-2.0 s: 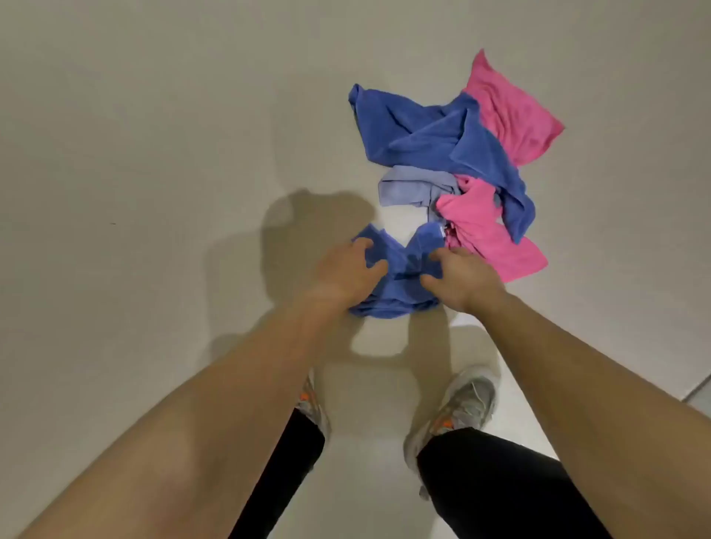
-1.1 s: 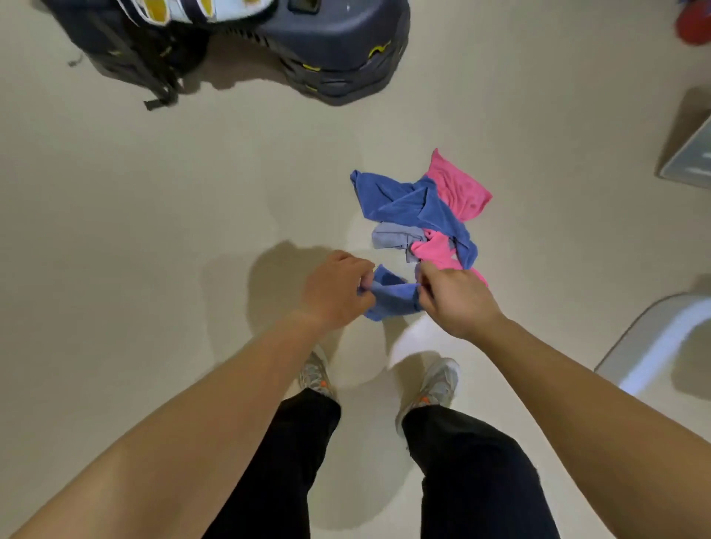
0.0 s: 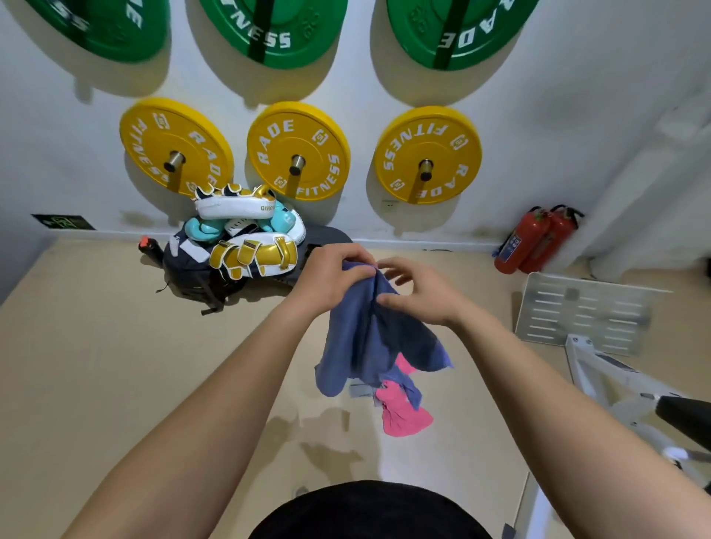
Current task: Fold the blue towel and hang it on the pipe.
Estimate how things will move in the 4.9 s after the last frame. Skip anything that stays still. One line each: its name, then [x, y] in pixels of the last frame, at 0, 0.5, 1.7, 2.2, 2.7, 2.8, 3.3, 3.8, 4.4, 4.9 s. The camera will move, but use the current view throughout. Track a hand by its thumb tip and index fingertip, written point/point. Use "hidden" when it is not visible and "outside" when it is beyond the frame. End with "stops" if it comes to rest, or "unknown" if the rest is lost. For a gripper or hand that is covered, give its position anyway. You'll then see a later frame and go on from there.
blue towel: [370, 328] [371, 286] [381, 286] [356, 308] [373, 294] [369, 307] [391, 273] [389, 298] [387, 358] [376, 351]
left hand: [369, 268]/[374, 268] [341, 252]/[342, 250] [352, 261]/[354, 260] [351, 274]/[350, 274] [353, 263]/[360, 264] [361, 260]/[368, 261] [331, 292]/[335, 291] [342, 267]/[342, 262] [376, 310]/[377, 306] [383, 303]/[382, 304]
right hand: [381, 299]/[378, 279] [390, 248]/[398, 259] [402, 248]/[403, 245] [379, 241]/[380, 244] [395, 272]/[383, 239] [373, 277]/[365, 260] [407, 214]/[408, 222] [430, 264]/[423, 247] [390, 305]/[397, 286] [392, 314]/[398, 283]

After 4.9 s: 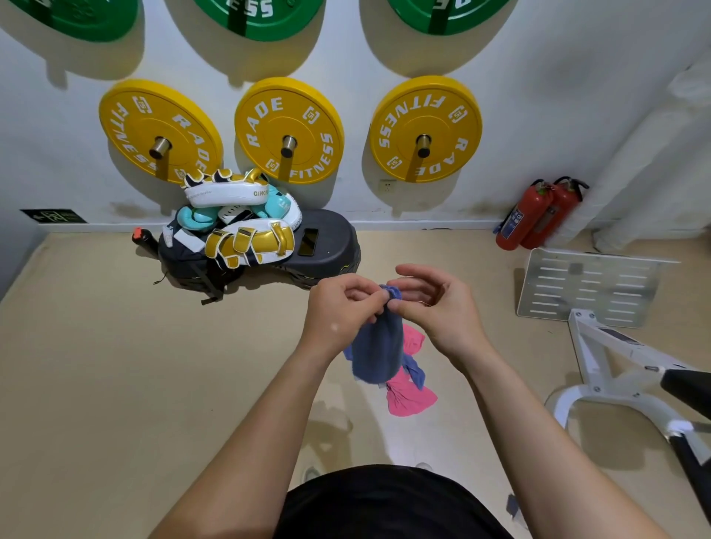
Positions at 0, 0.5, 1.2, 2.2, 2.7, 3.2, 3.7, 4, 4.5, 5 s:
blue towel: [377, 345] [397, 328] [388, 307] [376, 305] [361, 299] [381, 345] [378, 328] [366, 323] [357, 337] [357, 342]
left hand: [383, 294]/[381, 295] [376, 298]/[381, 291] [314, 335]/[316, 329] [295, 267]/[298, 271] [282, 248]/[276, 253] [376, 307]/[377, 306] [374, 319]/[374, 300] [356, 302]/[360, 293] [342, 312]/[349, 306] [328, 301]/[333, 295]
right hand: [392, 306]/[397, 273] [398, 267]/[384, 251] [453, 233]/[436, 231] [458, 265]/[454, 280] [449, 260]/[448, 264] [384, 310]/[386, 308] [382, 327]/[378, 308] [402, 304]/[395, 297] [386, 325]/[383, 322] [390, 325]/[363, 334]

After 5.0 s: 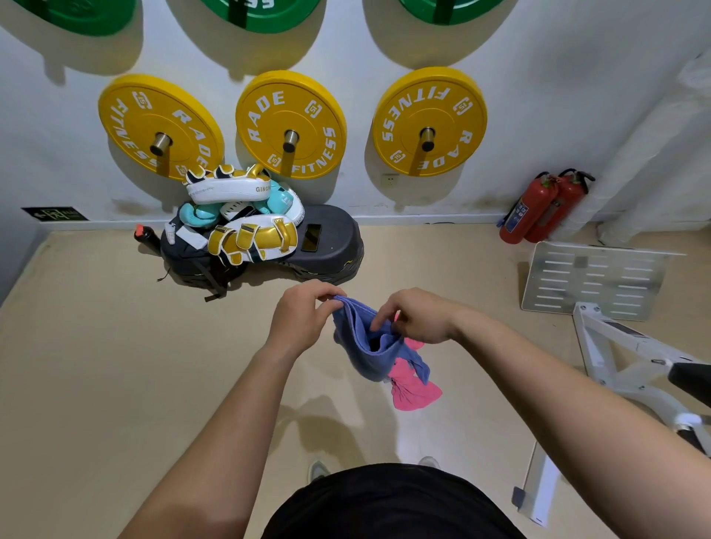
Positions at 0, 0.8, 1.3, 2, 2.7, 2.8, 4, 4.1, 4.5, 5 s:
blue towel: [368, 340] [350, 299] [367, 315] [368, 309] [401, 237] [403, 239] [399, 238] [402, 237] [399, 265] [389, 265]
left hand: [337, 299]/[342, 293] [334, 261]/[339, 257] [331, 261]/[335, 257] [365, 242]/[364, 233] [337, 276]/[335, 275] [326, 264]/[332, 269] [352, 294]/[350, 291] [356, 290]/[353, 284] [317, 264]/[315, 256] [304, 232]/[302, 240]
right hand: [401, 322]/[373, 332] [383, 339]/[379, 319] [389, 308]/[406, 304] [370, 257]/[380, 258] [446, 142]/[457, 148] [446, 146]/[453, 154] [410, 173]/[391, 177] [416, 167]/[399, 172] [480, 216]/[474, 220] [485, 232]/[478, 240]

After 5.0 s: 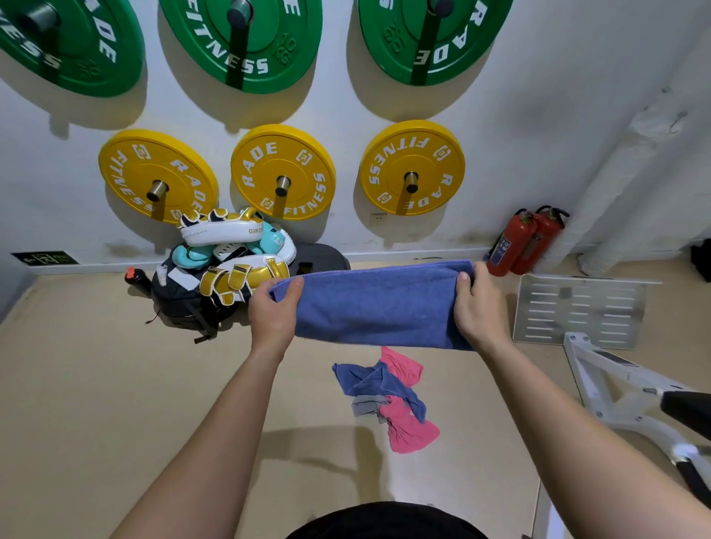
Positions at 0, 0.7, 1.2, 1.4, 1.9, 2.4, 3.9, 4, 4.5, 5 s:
blue towel: [378, 306] [385, 322] [391, 344] [396, 353] [415, 323] [492, 335] [704, 102] [704, 104] [675, 127] [671, 130]
left hand: [296, 277]/[294, 284] [305, 292]/[314, 298] [322, 305]/[319, 313] [379, 313]/[375, 320] [428, 334]/[422, 318] [486, 306]/[503, 306] [692, 75]/[678, 85] [687, 83]/[677, 89] [661, 114]/[655, 116] [652, 127]/[646, 129]
right hand: [466, 273]/[460, 280] [483, 284]/[478, 297] [456, 308]/[460, 324] [409, 322]/[419, 333] [432, 321]/[418, 326] [511, 354]/[511, 347] outside outside [694, 127]/[694, 125] [694, 119]/[693, 122]

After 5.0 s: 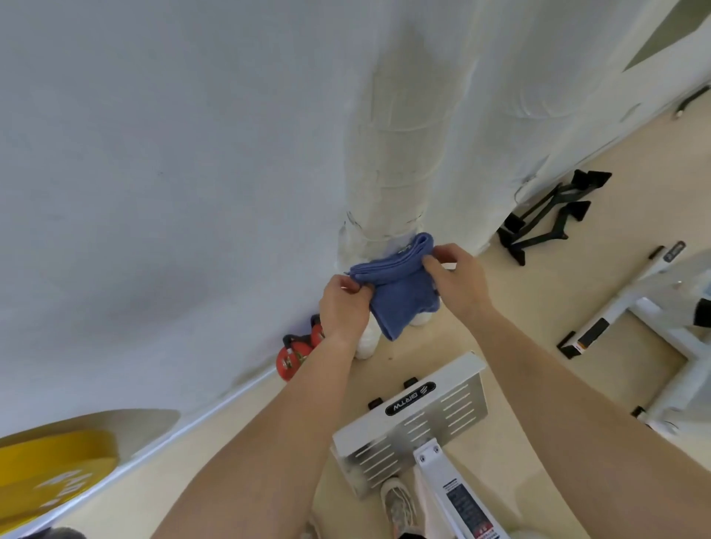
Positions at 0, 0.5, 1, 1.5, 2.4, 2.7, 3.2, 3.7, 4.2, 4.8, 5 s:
left hand: [366, 283]/[359, 289] [395, 288]/[382, 275] [377, 271]/[367, 277] [407, 304]/[396, 282] [402, 301]/[392, 283] [410, 303]/[400, 277] [413, 298]/[402, 271] [402, 297]/[396, 271] [408, 291]/[403, 268] [400, 287]/[396, 265] [399, 289]/[395, 267]
right hand: [425, 259]/[427, 258] [426, 251]/[437, 253] [419, 258]/[417, 256] [424, 299]/[419, 263] [423, 294]/[423, 257] [437, 287]/[432, 250] [429, 289]/[415, 257] [443, 283]/[426, 247] [423, 296]/[410, 256] [421, 290]/[412, 254] [418, 288]/[412, 250]

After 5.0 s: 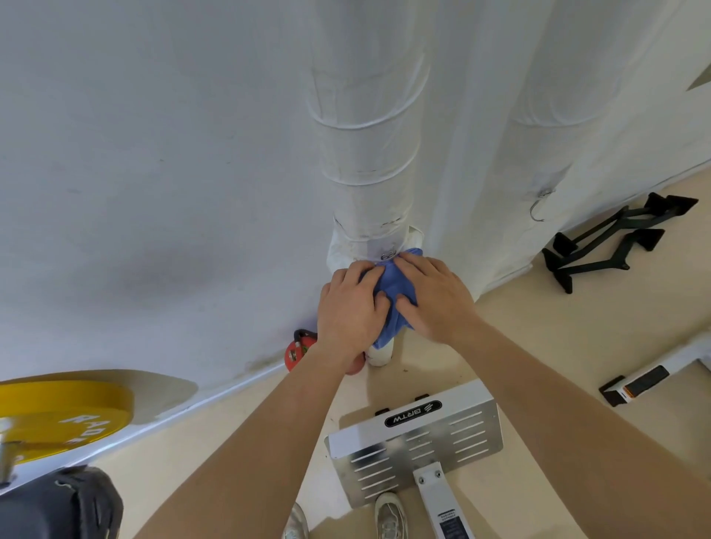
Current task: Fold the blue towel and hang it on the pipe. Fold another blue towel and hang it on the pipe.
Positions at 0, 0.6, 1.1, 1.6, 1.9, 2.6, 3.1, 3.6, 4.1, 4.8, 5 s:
left hand: [377, 292]/[379, 270] [359, 302]/[353, 273] [348, 341]/[337, 300] [220, 473]/[220, 396] outside outside outside outside outside outside outside
right hand: [398, 294]/[400, 255] [418, 296]/[419, 253] [428, 329]/[435, 280] [330, 467]/[349, 397] outside outside outside outside outside outside outside

